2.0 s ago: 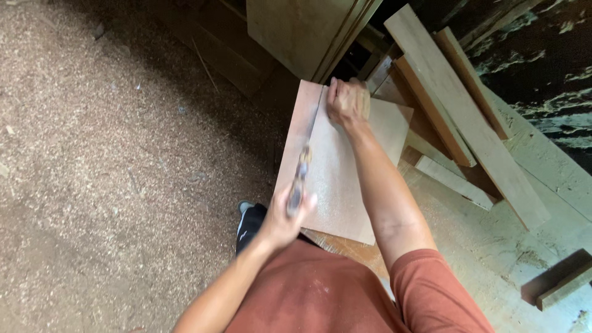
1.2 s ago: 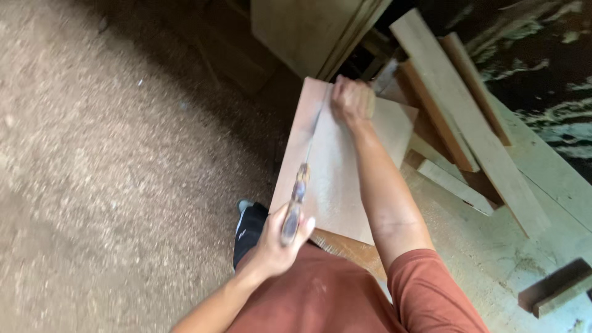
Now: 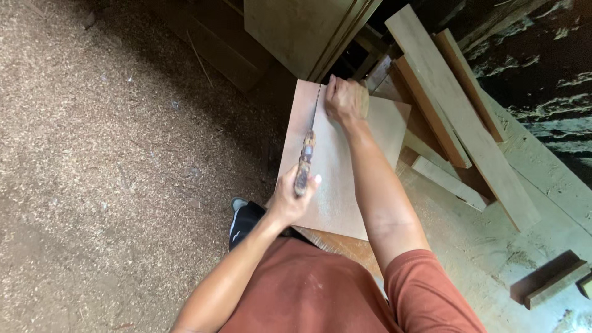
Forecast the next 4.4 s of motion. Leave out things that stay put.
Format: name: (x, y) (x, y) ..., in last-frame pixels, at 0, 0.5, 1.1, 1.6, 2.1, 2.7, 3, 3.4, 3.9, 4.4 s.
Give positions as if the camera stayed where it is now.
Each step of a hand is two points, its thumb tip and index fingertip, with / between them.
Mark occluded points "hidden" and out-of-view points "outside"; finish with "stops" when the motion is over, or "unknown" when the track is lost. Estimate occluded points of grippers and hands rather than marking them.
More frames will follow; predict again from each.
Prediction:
hand saw with worn handle: (309, 142) (295, 190) (302, 165) (310, 140) (300, 184) (307, 144) (307, 153) (310, 153) (310, 149) (305, 146)
left hand: (319, 179)/(310, 187) (303, 245)/(287, 252) (311, 206)/(304, 215) (323, 173)/(309, 183) (309, 231)/(300, 234) (321, 192)/(310, 191) (314, 208)/(315, 183) (303, 190)/(301, 179) (284, 135)/(277, 131) (302, 106)/(300, 116)
right hand: (331, 77)/(335, 89) (331, 75)/(335, 89) (333, 73)/(336, 87) (333, 76)/(337, 91) (333, 73)/(337, 87) (334, 76)/(337, 82) (339, 130)/(344, 121) (300, 212)/(318, 182) (291, 183)/(300, 180) (290, 172)/(292, 178)

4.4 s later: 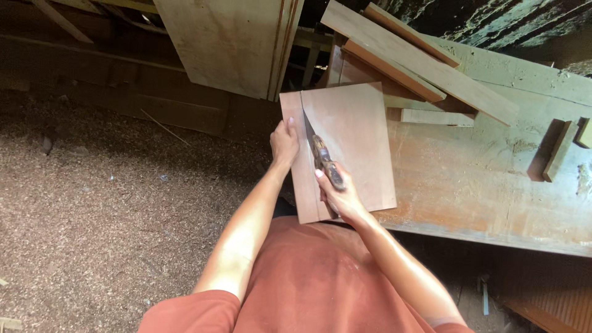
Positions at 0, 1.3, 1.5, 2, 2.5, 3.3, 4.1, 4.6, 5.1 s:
hand saw with worn handle: (318, 147) (317, 165) (322, 167) (323, 176) (320, 176) (318, 154) (319, 154) (328, 159) (326, 165)
square plywood board: (339, 151) (340, 157) (339, 155) (339, 162) (338, 164) (344, 164) (344, 160) stops
left hand: (292, 118)/(293, 126) (290, 126)/(291, 138) (289, 128)/(289, 140) (291, 133)/(293, 139) (291, 137)/(292, 150) (298, 133)/(297, 144) (297, 131)/(295, 143) (300, 129)/(298, 144) (298, 127)/(298, 138)
right hand: (317, 174)/(321, 178) (315, 193)/(320, 195) (319, 198)/(324, 201) (322, 203)/(328, 209) (320, 202)/(323, 204) (315, 177)/(320, 181) (317, 176)/(321, 180) (327, 184)/(332, 191) (326, 196)/(334, 199)

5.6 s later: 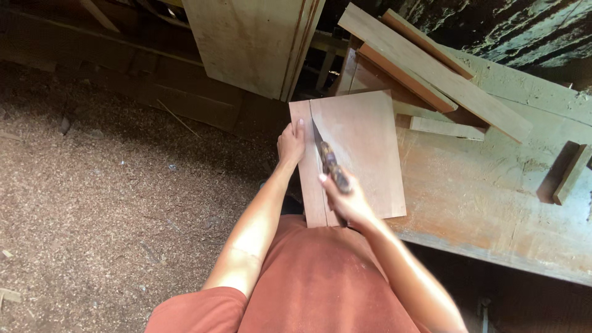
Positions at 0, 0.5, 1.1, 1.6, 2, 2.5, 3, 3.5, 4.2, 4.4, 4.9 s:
hand saw with worn handle: (326, 153) (321, 159) (323, 148) (321, 153) (320, 166) (323, 157) (330, 168) (331, 169) (334, 168) (324, 148) (328, 172)
square plywood board: (348, 156) (347, 153) (346, 154) (344, 155) (345, 152) (345, 154) (342, 148) (343, 140) (343, 141) (344, 142) (339, 133)
right hand: (320, 178)/(325, 182) (315, 187)/(323, 191) (319, 175)/(328, 183) (318, 180)/(325, 186) (317, 197)/(325, 199) (321, 194)/(328, 201) (330, 199)/(339, 209) (332, 204)/(337, 208) (335, 203)/(344, 213) (323, 173)/(327, 178) (328, 211)/(334, 220)

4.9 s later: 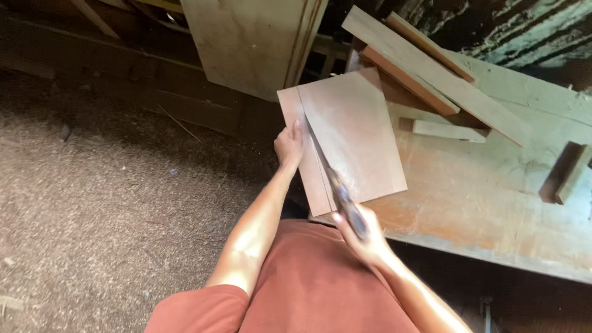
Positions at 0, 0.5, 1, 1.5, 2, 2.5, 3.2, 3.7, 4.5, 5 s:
hand saw with worn handle: (335, 181) (318, 135) (330, 192) (320, 171) (318, 145) (326, 178) (334, 181) (331, 202) (333, 189) (323, 181)
right hand: (336, 220)/(342, 229) (316, 161)/(323, 169) (327, 235)/(336, 238) (316, 201)/(320, 203) (313, 171)/(321, 178) (324, 209)/(331, 213) (334, 216)/(340, 220) (332, 240)/(338, 234) (336, 230)/(345, 236) (323, 210)/(326, 204)

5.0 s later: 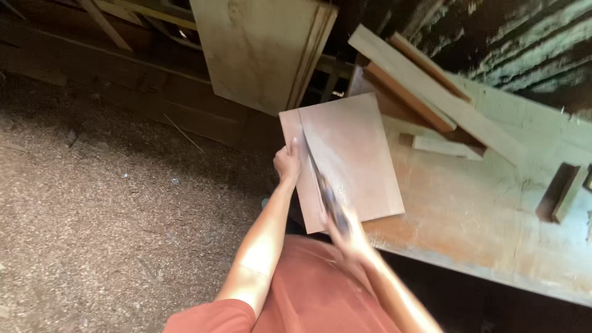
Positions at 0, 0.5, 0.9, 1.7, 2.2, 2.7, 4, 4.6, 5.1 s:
hand saw with worn handle: (324, 187) (319, 167) (333, 196) (329, 205) (334, 204) (317, 166) (333, 186) (327, 173) (325, 166)
square plywood board: (341, 161) (339, 156) (334, 148) (338, 153) (337, 161) (338, 160) (347, 164) (351, 167) (352, 169)
left hand: (294, 136)/(294, 150) (294, 138)/(293, 148) (291, 136)/(290, 148) (289, 145)/(293, 154) (296, 153)/(295, 157) (299, 152)/(299, 160) (301, 142)/(301, 155) (300, 144)/(298, 156) (307, 152)/(303, 161)
right hand: (324, 216)/(326, 210) (319, 197)/(328, 203) (336, 232)/(346, 235) (329, 245)/(340, 247) (336, 241)/(346, 250) (318, 193)/(323, 198) (329, 218)/(339, 227) (321, 200)/(323, 197) (320, 192)/(327, 198)

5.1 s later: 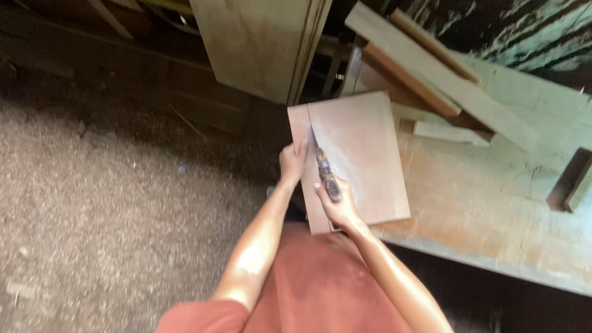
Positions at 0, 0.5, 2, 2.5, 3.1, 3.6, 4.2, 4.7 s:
hand saw with worn handle: (321, 159) (330, 185) (334, 173) (319, 160) (319, 159) (319, 155) (321, 145) (323, 136)
left hand: (305, 144)/(302, 153) (300, 141)/(300, 150) (314, 140)/(310, 149) (300, 134)/(292, 131) (342, 203)/(312, 175) (334, 181)/(326, 192) (340, 170)/(331, 179) (340, 159)/(331, 165)
right hand: (316, 186)/(323, 192) (326, 222)/(331, 229) (327, 205)/(336, 210) (343, 176)/(349, 155) (333, 120)/(348, 93) stops

